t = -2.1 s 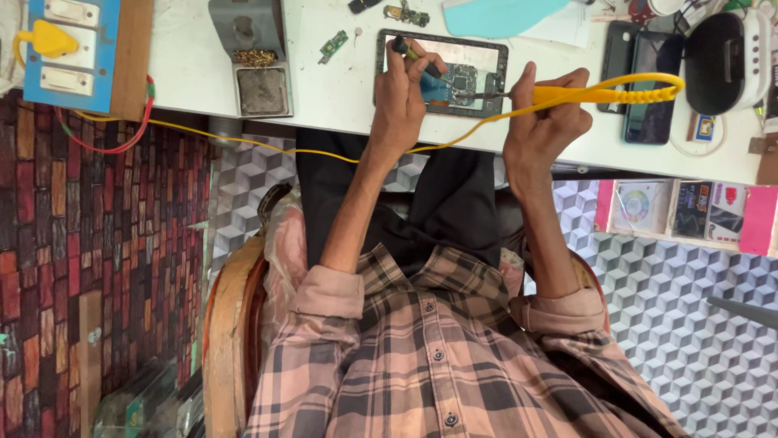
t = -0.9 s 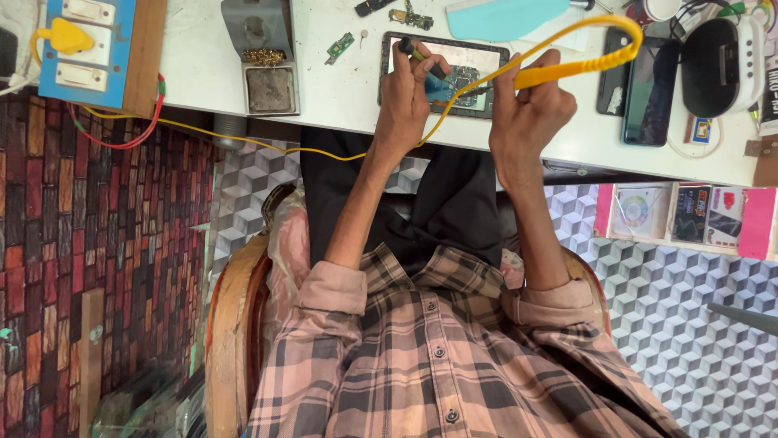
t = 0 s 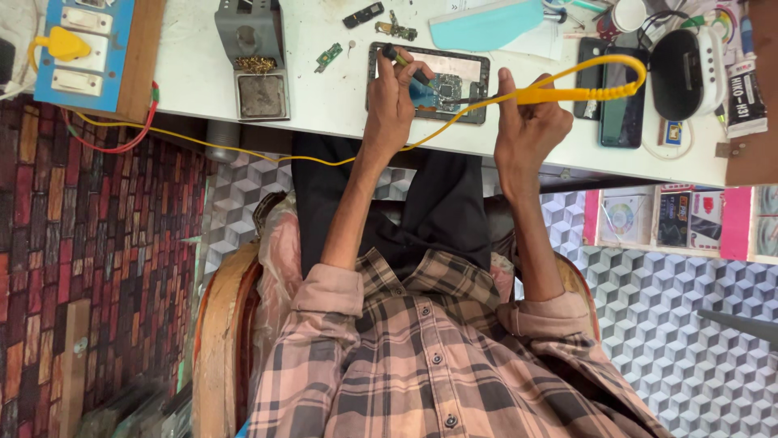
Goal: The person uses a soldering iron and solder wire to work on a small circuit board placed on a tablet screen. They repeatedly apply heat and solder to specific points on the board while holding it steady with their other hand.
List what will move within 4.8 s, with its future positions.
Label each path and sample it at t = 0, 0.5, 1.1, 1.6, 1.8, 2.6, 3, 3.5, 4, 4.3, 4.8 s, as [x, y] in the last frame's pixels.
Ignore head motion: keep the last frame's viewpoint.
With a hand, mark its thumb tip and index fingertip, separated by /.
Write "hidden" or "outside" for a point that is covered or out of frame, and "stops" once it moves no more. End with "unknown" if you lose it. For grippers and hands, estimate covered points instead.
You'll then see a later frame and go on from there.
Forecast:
yellow soldering iron: [535, 96] [549, 118] [566, 112] [563, 111] [557, 114] [556, 118] [565, 109] [571, 106] [575, 115] stops
black and green precision screwdriver: [405, 64] [406, 58] [405, 61] [393, 89] [387, 86] [375, 84] [407, 107] [410, 62] [418, 78] [420, 75] [425, 71]
blue phone circuit board: [433, 92] [433, 92] [433, 92] [433, 92] [433, 92] [433, 92] [442, 84] [447, 75] [442, 80] [437, 76] [439, 68]
left hand: [402, 65]/[401, 42] [409, 55]/[411, 52] [407, 59]/[414, 52] [399, 86]/[407, 81] [396, 85]/[405, 81] [381, 82]/[388, 82] [406, 105]/[416, 103] [417, 64]/[415, 72] [430, 97]/[402, 79] [420, 88]/[402, 93] [432, 77]/[415, 96]
right hand: [505, 72]/[515, 106] [553, 101]/[540, 109] [577, 100]/[559, 109] [577, 98]/[560, 106] [562, 95]/[553, 113] [558, 99]/[551, 113] [557, 88]/[552, 103] [568, 86]/[563, 99] [579, 95]/[567, 108] stops

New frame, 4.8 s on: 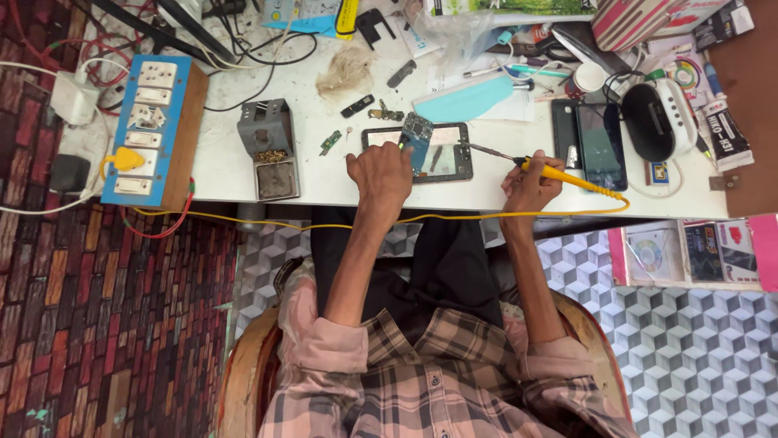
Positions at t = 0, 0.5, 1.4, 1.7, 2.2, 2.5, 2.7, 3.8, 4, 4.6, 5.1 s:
yellow soldering iron: [543, 170] [539, 169] [540, 171] [538, 176] [537, 177] [536, 175] [534, 175] [518, 159] [516, 161] [516, 161] [514, 168]
black and green precision screwdriver: [401, 145] [395, 143] [398, 135] [381, 105] [380, 119] [377, 138] [373, 140] stops
left hand: [408, 149]/[396, 166] [401, 143]/[394, 161] [402, 141]/[399, 134] [382, 99]/[390, 92] [376, 112]/[386, 113] [374, 132]/[385, 134] [370, 134]/[382, 134] [374, 142]/[383, 143] stops
right hand: [542, 151]/[535, 164] [540, 152]/[534, 164] [538, 153]/[532, 163] [534, 159]/[528, 169] [535, 159]/[530, 171] [537, 157]/[529, 169] [537, 158]/[530, 171] [512, 144]/[507, 161] [509, 145]/[505, 162] [510, 146]/[506, 162] [507, 153]/[506, 165]

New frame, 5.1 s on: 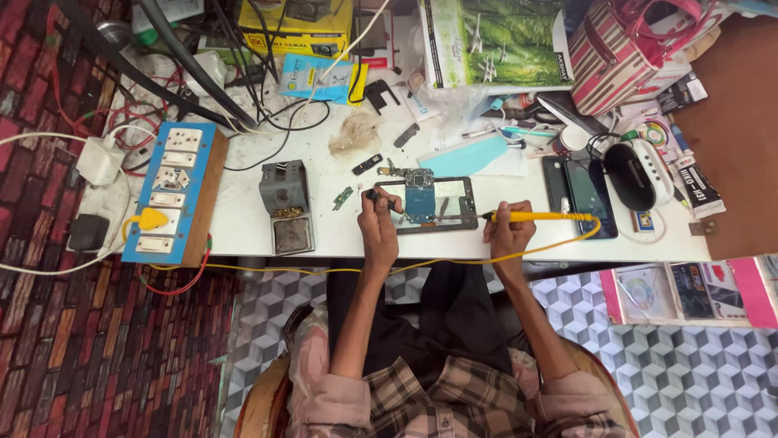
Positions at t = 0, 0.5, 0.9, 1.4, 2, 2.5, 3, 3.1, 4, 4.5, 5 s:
yellow soldering iron: [512, 217] [499, 210] [475, 202] [467, 189] [479, 206] [490, 211] [522, 216] stops
right hand: [504, 203]/[504, 214] [478, 197]/[486, 211] [449, 195]/[464, 205] [440, 182]/[462, 193] [455, 201]/[471, 200] [468, 203]/[478, 213] [519, 202]/[513, 211] stops

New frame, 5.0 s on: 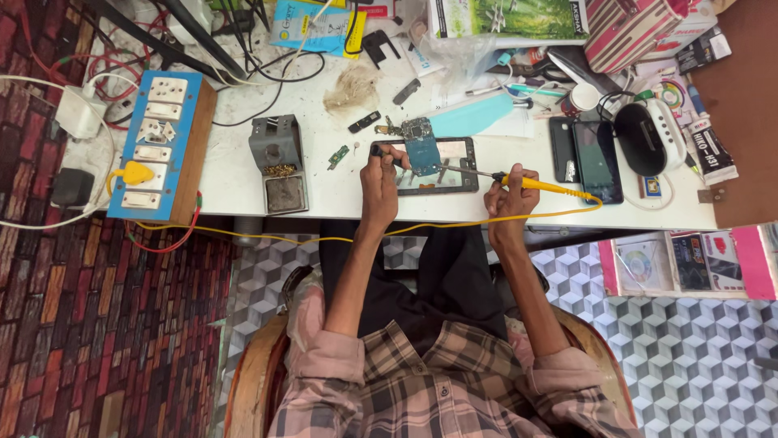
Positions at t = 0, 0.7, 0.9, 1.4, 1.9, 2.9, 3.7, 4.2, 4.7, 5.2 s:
yellow soldering iron: [521, 181] [530, 190] [530, 193] [533, 189] [533, 187] [536, 171] [532, 174] [524, 174] [520, 176] [517, 174]
black and green precision screwdriver: [385, 156] [414, 145] [418, 147] [388, 155] [381, 154] [378, 156] [379, 158] [377, 159] stops
left hand: [389, 152]/[400, 159] [417, 139]/[428, 144] [419, 143]/[430, 148] [386, 150]/[401, 155] [378, 148]/[392, 154] [379, 151]/[391, 157] [379, 153]/[387, 159] [379, 157]/[387, 162] [376, 152]/[386, 158] [374, 152]/[385, 160]
right hand: [521, 166]/[514, 178] [531, 173]/[518, 184] [535, 177]/[519, 189] [535, 174]/[523, 179] [535, 178]/[526, 180] [539, 155]/[526, 166] [543, 167]/[526, 169] [533, 165]/[520, 172] [528, 165]/[518, 171] [525, 165]/[513, 172]

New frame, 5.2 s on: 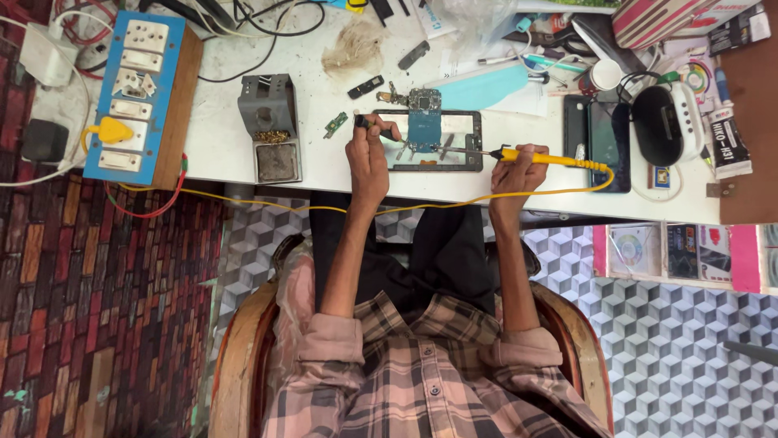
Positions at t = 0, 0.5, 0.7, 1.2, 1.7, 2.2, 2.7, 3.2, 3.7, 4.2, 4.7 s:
yellow soldering iron: [523, 156] [525, 159] [521, 157] [522, 159] [519, 157] [519, 158] [521, 157] [518, 159] [507, 151] [494, 132] [498, 128]
right hand: [532, 147]/[518, 152] [532, 147]/[522, 153] [528, 147]/[520, 152] [528, 148]/[518, 155] [528, 148]/[517, 153] [527, 147]/[516, 154] [528, 145]/[516, 152] [525, 146]/[516, 155] [499, 136]/[499, 147] [474, 116]/[483, 131] [475, 113]/[485, 126]

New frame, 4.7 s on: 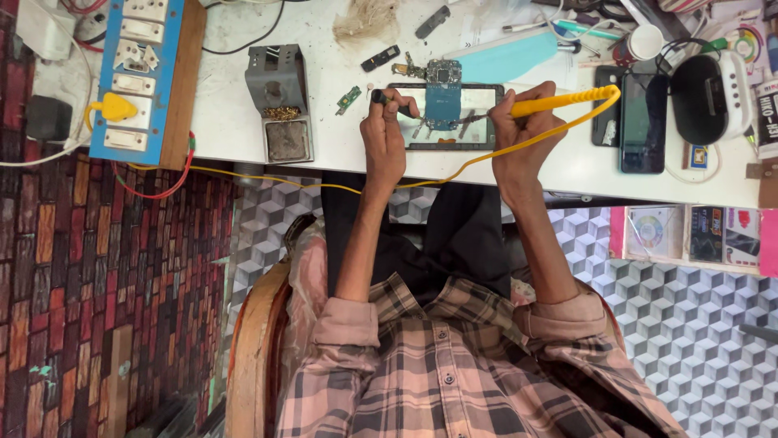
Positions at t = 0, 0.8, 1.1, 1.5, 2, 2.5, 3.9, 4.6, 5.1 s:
yellow soldering iron: [531, 107] [544, 124] [543, 127] [562, 137] [556, 135] [551, 144] stops
right hand: [507, 89]/[517, 104] [514, 113]/[538, 134] [537, 112]/[537, 125] [574, 122]/[560, 135] [564, 123]/[552, 130] [559, 132]/[549, 136] [568, 134]/[556, 136] stops

